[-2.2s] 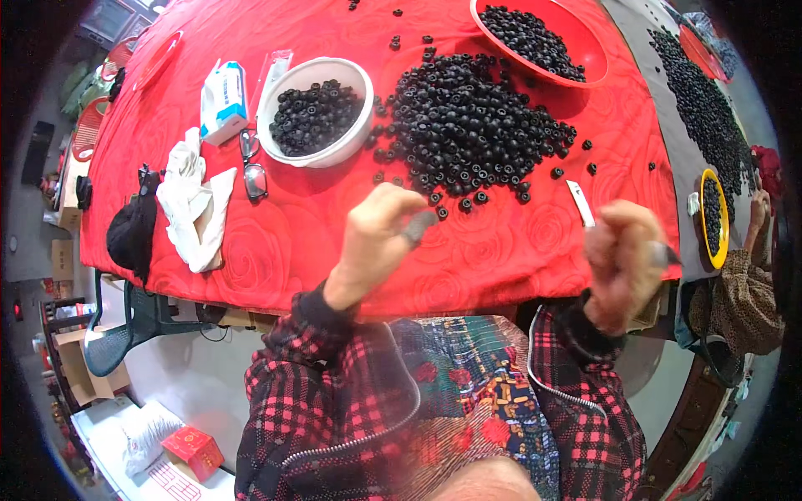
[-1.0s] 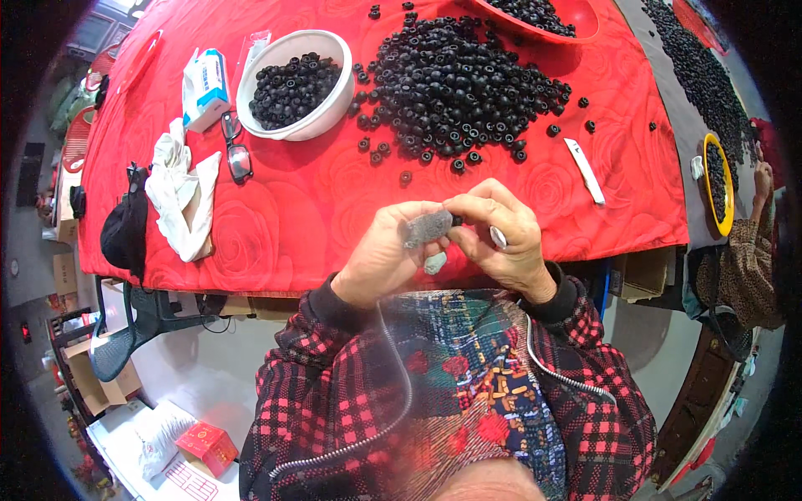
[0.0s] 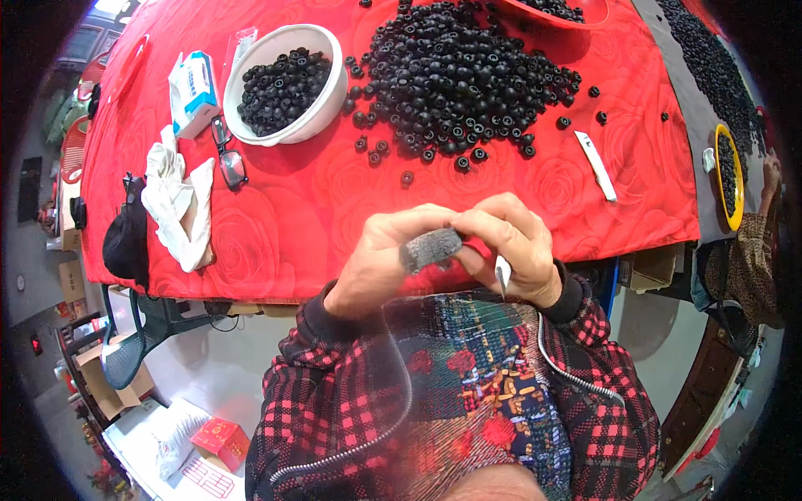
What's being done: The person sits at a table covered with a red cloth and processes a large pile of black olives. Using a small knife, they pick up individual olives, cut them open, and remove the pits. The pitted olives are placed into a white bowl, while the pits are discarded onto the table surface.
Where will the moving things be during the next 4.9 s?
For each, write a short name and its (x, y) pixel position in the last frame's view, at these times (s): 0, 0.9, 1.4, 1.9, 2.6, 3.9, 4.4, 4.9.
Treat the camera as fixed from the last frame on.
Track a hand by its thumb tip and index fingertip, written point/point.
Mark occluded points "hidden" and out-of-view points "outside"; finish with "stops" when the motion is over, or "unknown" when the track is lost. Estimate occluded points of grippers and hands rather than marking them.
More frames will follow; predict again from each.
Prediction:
small white-handled knife: (503, 273) (484, 217) (475, 212) (474, 214) (450, 261) (478, 211) (471, 206) (470, 204)
black olive: (460, 235) (452, 230) (454, 224) (454, 226) (429, 193) (447, 227) (450, 221) (450, 220)
left hand: (453, 246)/(468, 232) (448, 243)/(461, 217) (448, 236)/(462, 212) (447, 233)/(459, 212) (426, 197)/(437, 186) (441, 238)/(452, 214) (439, 235)/(455, 210) (439, 230)/(454, 206)
right hand: (459, 246)/(458, 212) (487, 234)/(482, 203) (482, 227)/(479, 199) (482, 231)/(475, 199) (468, 267)/(456, 241) (481, 226)/(476, 187) (475, 223)/(471, 188) (474, 223)/(469, 189)

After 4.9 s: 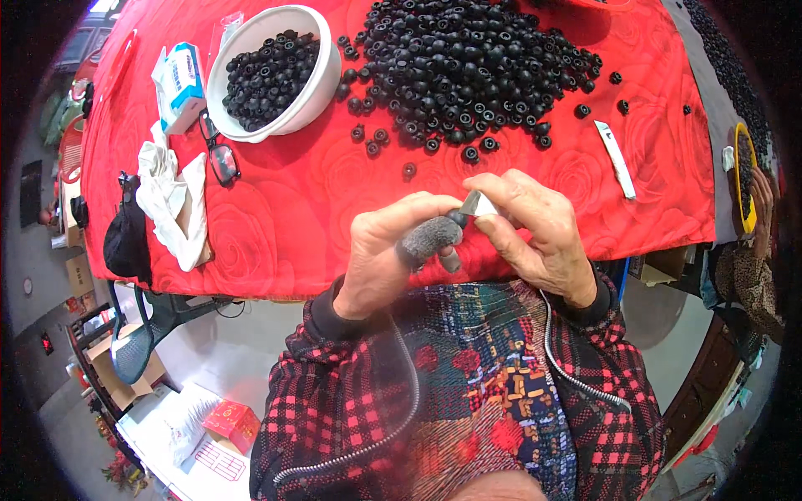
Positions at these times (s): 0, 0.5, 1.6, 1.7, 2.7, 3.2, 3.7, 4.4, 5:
small white-handled knife: (479, 204) (479, 205) (489, 254) (489, 261) (502, 212) (481, 210) (481, 210) (484, 200) (478, 202)
black olive: (456, 218) (457, 217) (453, 235) (452, 241) (459, 228) (462, 225) (463, 225) (461, 214) (463, 215)
left hand: (443, 232)/(461, 205) (446, 228)/(462, 207) (439, 240)/(445, 218) (441, 245)/(450, 228) (449, 241)/(465, 222) (448, 233)/(468, 215) (442, 228)/(468, 214) (440, 217)/(467, 206) (439, 216)/(465, 203)
right hand: (482, 225)/(478, 187) (487, 217)/(473, 180) (454, 247)/(448, 215) (456, 257)/(446, 223) (501, 230)/(494, 188) (485, 229)/(481, 193) (486, 224)/(476, 191) (487, 213)/(479, 187) (486, 214)/(472, 182)

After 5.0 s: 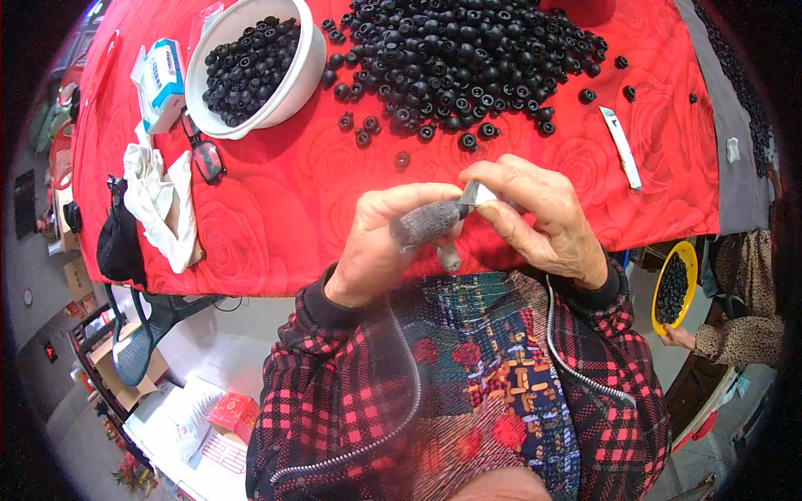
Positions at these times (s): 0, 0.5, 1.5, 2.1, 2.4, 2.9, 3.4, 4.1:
small white-handled knife: (477, 194) (479, 191) (465, 214) (476, 268) (481, 212) (470, 212) (472, 204) (475, 196)
black olive: (461, 209) (460, 205) (450, 197) (433, 211) (445, 231) (451, 225) (452, 217) (454, 213)
left hand: (436, 210)/(464, 195) (435, 204)/(463, 191) (432, 193)/(467, 186) (432, 226)/(445, 206) (437, 245)/(449, 221) (439, 238)/(454, 214) (441, 230)/(459, 208) (438, 219)/(460, 202)
right hand: (487, 207)/(471, 174) (486, 206)/(476, 175) (469, 218)/(464, 181) (477, 266)/(469, 223) (487, 230)/(480, 188) (475, 232)/(468, 190) (477, 223)/(469, 182) (481, 214)/(474, 175)

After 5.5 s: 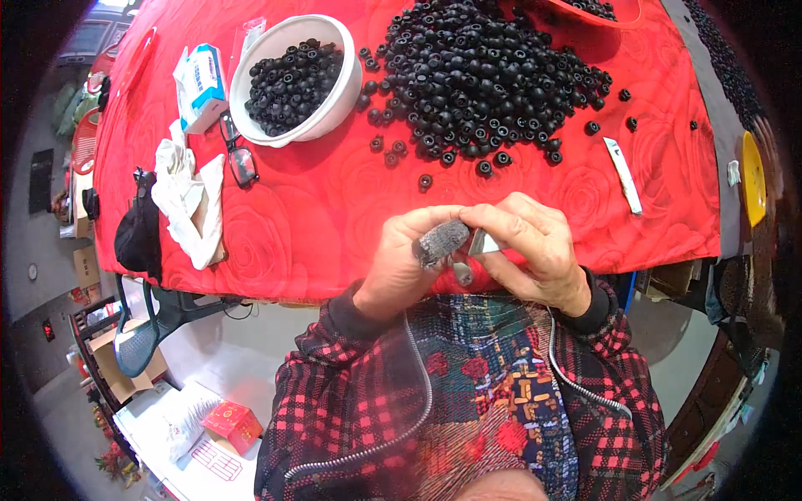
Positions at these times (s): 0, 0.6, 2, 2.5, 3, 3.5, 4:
small white-handled knife: (484, 243) (494, 219) (489, 219) (479, 239) (502, 203) (469, 212) (490, 291)
black olive: (465, 227) (463, 231) (476, 229) (464, 225) (392, 180) (443, 212) (457, 272)
left hand: (455, 235)/(472, 214) (452, 238)/(468, 222) (455, 230)/(475, 215) (452, 225)/(472, 219) (393, 195)/(385, 165) (433, 225)/(431, 197) (449, 268)/(459, 264)
right hand: (482, 255)/(468, 211) (495, 237)/(491, 188) (493, 234)/(484, 194) (485, 249)/(469, 207) (485, 221)/(480, 185) (434, 229)/(442, 201) (458, 292)/(443, 258)

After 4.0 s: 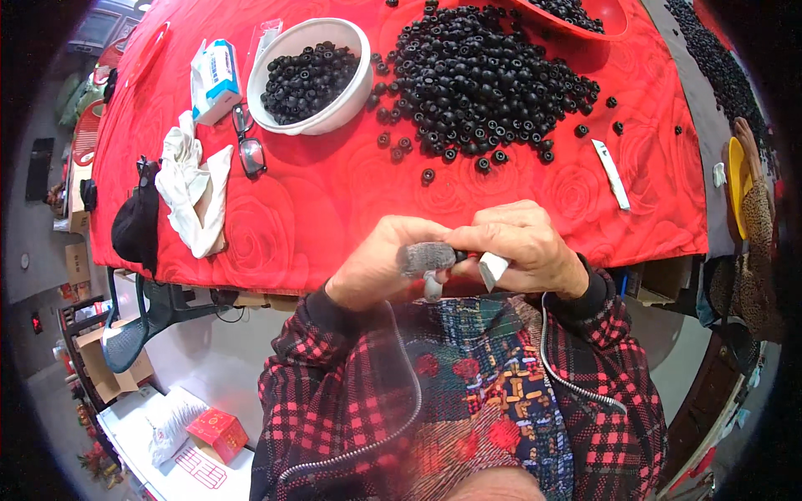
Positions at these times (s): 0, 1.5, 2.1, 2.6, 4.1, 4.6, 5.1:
small white-handled knife: (493, 269) (479, 214) (478, 206) (479, 205) (491, 237) (499, 201) (508, 208)
black olive: (460, 254) (461, 227) (462, 221) (466, 221) (427, 180) hidden hidden
black olive: (427, 175) (427, 175) (427, 175) (427, 175) (427, 175) (427, 175) (452, 197)
left hand: (452, 252)/(461, 250) (442, 231)/(463, 215) (444, 225)/(461, 211) (442, 222)/(464, 208) (399, 179)/(417, 172) (373, 144)/(364, 129) (446, 204)/(450, 198)
right hand: (462, 273)/(449, 236) (485, 230)/(481, 196) (484, 222)/(480, 190) (484, 222)/(480, 191) (482, 223)/(486, 207) (492, 202)/(497, 184) (485, 216)/(484, 192)

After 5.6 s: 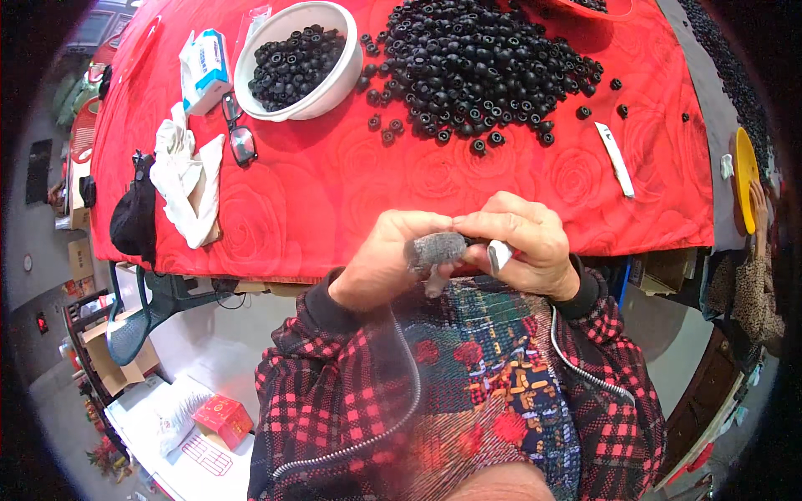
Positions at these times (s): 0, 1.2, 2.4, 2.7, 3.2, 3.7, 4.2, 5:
small white-handled knife: (499, 256) (518, 263) (479, 216) (479, 215) (479, 186) (470, 196) (499, 210) (498, 240)
black olive: (467, 240) (465, 235) (462, 227) (464, 225) (449, 199) (452, 205) (440, 191) (458, 237)
left hand: (460, 242)/(471, 242) (458, 244)/(473, 233) (454, 239)/(470, 220) (454, 233)/(468, 217) (446, 213)/(454, 193) (447, 220)/(458, 197) (431, 200)/(434, 185) (447, 243)/(460, 240)
right hand: (468, 258)/(460, 224) (488, 269)/(492, 219) (484, 230)/(481, 197) (482, 227)/(476, 197) (485, 205)/(479, 168) (476, 211)/(471, 178) (477, 234)/(471, 206) (458, 250)/(448, 220)

